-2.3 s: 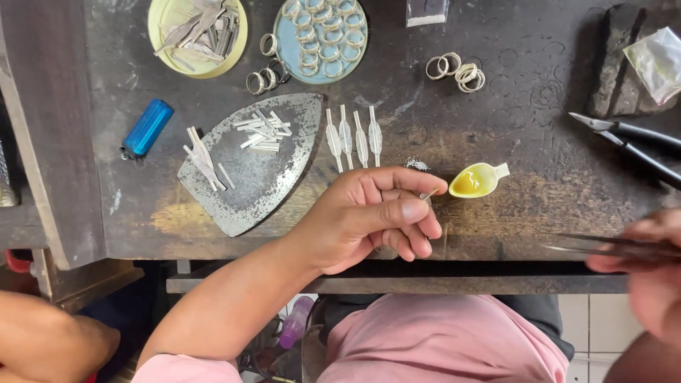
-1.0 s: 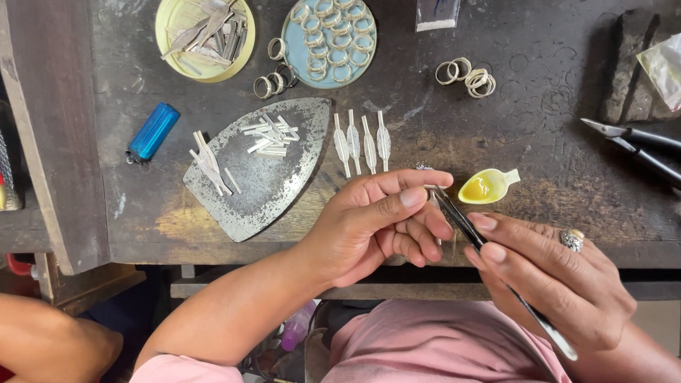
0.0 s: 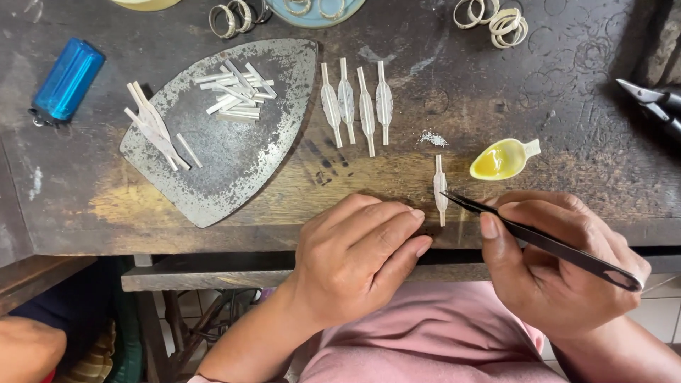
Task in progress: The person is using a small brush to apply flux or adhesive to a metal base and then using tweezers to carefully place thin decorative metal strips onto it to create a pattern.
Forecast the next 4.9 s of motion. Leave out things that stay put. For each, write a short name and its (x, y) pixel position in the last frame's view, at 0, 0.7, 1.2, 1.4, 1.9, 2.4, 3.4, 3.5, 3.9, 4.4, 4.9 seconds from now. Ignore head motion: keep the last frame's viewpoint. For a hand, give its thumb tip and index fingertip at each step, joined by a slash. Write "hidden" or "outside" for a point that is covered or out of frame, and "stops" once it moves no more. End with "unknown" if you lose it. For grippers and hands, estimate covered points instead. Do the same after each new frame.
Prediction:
black metal tweezers: (541, 240) (576, 224) (562, 205) (555, 205) (559, 206) (564, 218) (567, 216) (570, 215) (565, 211) (562, 201) (565, 202)
left hand: (429, 238)/(421, 221) (434, 238)/(426, 219) (461, 244)/(448, 203) (461, 242)/(448, 200) (463, 244)/(451, 200) (453, 243)/(443, 219) (453, 245)/(447, 221) (454, 244)/(446, 218) (457, 244)/(445, 209) (457, 241)/(441, 209) (454, 240)/(437, 215)
right hand: (491, 210)/(510, 211) (527, 207)/(556, 197) (510, 191)/(526, 185) (497, 191)/(517, 184) (509, 191)/(525, 184) (508, 211)/(512, 204) (514, 210)/(521, 199) (515, 210)/(527, 194) (511, 198)/(523, 192) (511, 185)/(516, 196) (504, 180)/(515, 189)

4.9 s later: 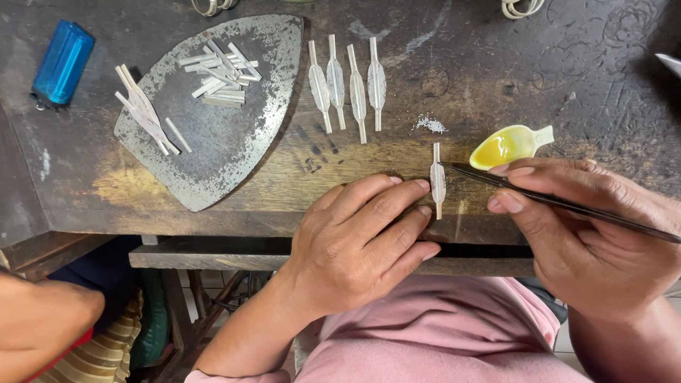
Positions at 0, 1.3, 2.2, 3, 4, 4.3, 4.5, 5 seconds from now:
black metal tweezers: (569, 205) (562, 223) (577, 220) (624, 273) (517, 205) (519, 205) (519, 203) (562, 217)
left hand: (439, 242)/(423, 214) (442, 242)/(425, 214) (446, 241)/(433, 199) (445, 243)/(440, 202) (442, 241)/(432, 199) (442, 239)/(432, 198) (443, 238)/(435, 198) (448, 247)/(440, 204)
right hand: (502, 178)/(513, 189) (506, 211)/(520, 199) (526, 212)/(537, 197) (585, 263)/(549, 213) (524, 223)/(466, 189) (532, 224)/(466, 189) (521, 218)/(462, 188) (558, 210)/(505, 200)

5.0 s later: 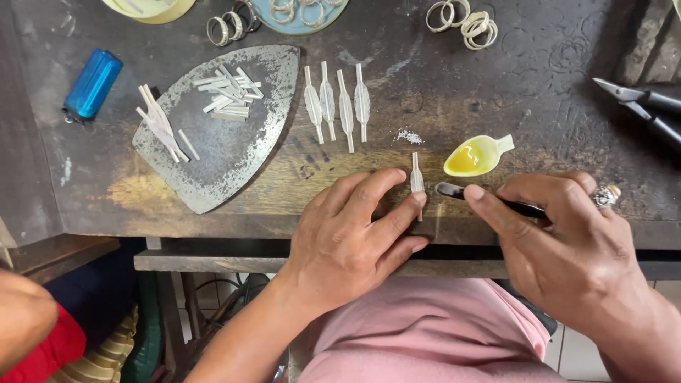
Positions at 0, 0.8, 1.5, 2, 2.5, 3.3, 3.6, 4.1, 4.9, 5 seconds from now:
black metal tweezers: (521, 209) (522, 197) (602, 219) (539, 214) (529, 211) (535, 207) (546, 196) (511, 200) (528, 236) (541, 226)
leaf-shaped silver ring blank: (417, 185) (415, 191) (420, 193) (419, 188) (415, 179) (415, 178) (414, 180) (400, 186) stops
left hand: (426, 238)/(418, 200) (402, 239)/(393, 199) (428, 263)/(424, 230) (425, 256)/(414, 232) (425, 243)/(412, 221) (430, 244)/(427, 214) (427, 241)/(416, 216) (395, 224)/(375, 205) (407, 258)/(393, 217) (421, 265)/(414, 222)
right hand: (520, 204)/(473, 195) (511, 200)/(494, 182) (610, 226)/(565, 243) (480, 205)/(489, 197) (472, 199)/(479, 191) (480, 195)/(486, 188) (495, 178)/(484, 195) (463, 184)/(474, 176) (473, 223)/(479, 218) (487, 216)/(494, 206)

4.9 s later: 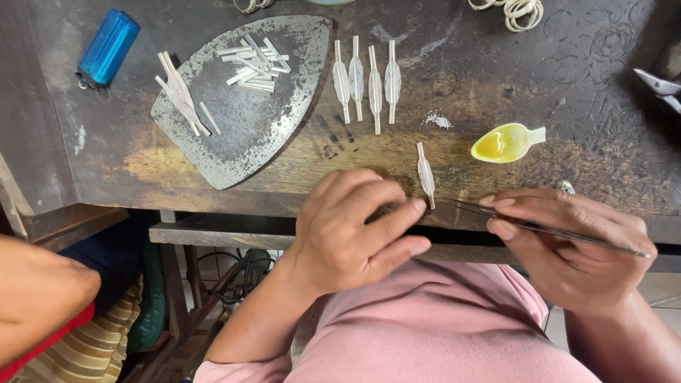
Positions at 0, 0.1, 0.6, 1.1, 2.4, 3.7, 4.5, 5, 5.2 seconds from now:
black metal tweezers: (548, 229) (562, 219) (571, 213) (545, 202) (544, 228) (543, 206) (546, 217) (543, 218) (547, 214)
leaf-shaped silver ring blank: (426, 176) (424, 176) (440, 176) (442, 174) stops
left hand: (429, 246)/(417, 205) (441, 253)/(436, 210) (429, 229)/(411, 201) (437, 231)/(425, 206) (442, 229)/(437, 206) (444, 240)/(438, 215) (443, 257)/(437, 228) stops
right hand: (493, 213)/(500, 209) (508, 207)/(516, 198) (513, 200)/(526, 191) (497, 183)/(510, 173) (489, 210)/(497, 207) (499, 180)/(504, 181) (492, 199)/(501, 194) (491, 200)/(498, 195) (496, 195)/(509, 190)

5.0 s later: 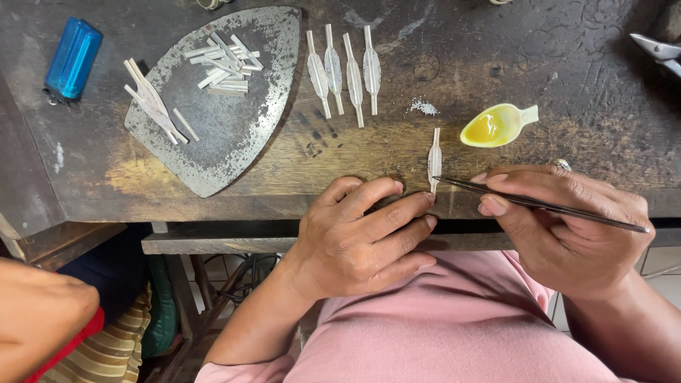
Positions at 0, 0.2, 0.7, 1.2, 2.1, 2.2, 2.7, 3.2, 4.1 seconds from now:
black metal tweezers: (541, 204) (545, 200) (535, 192) (535, 192) (543, 213) (542, 213) (543, 214) (553, 212) (556, 209)
right hand: (485, 187)/(492, 182) (490, 183)/(503, 176) (489, 168)/(494, 166) (489, 168)/(494, 166) (487, 194)/(494, 191) (487, 194)/(494, 191) (488, 194)/(493, 194) (494, 198)/(503, 191) (494, 191)/(503, 185)

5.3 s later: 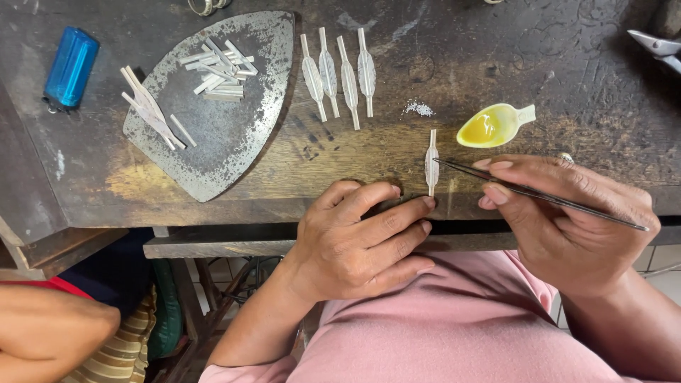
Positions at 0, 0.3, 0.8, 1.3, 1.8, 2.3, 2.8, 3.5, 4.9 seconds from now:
black metal tweezers: (541, 195) (542, 196) (544, 209) (543, 210) (561, 195) (575, 148) (556, 126) (577, 158) (530, 233)
leaf-shaped silver ring blank: (432, 165) (431, 166) (432, 165) (433, 166) (433, 166) (433, 166) (433, 167) (450, 205) (414, 182)
left hand: (437, 260)/(426, 228) (437, 260)/(426, 229) (438, 259)/(424, 228) (437, 259)/(424, 228) (439, 260)/(425, 229) (439, 261)/(424, 227) (438, 259)/(418, 230) (447, 261)/(455, 234) (419, 219)/(430, 228)
right hand: (490, 169)/(497, 169) (486, 175)/(497, 171) (487, 193)/(491, 191) (488, 192)/(493, 191) (499, 186)/(512, 173) (530, 138)/(520, 134) (507, 126)/(501, 121) (546, 155)/(548, 225) (490, 229)/(489, 214)

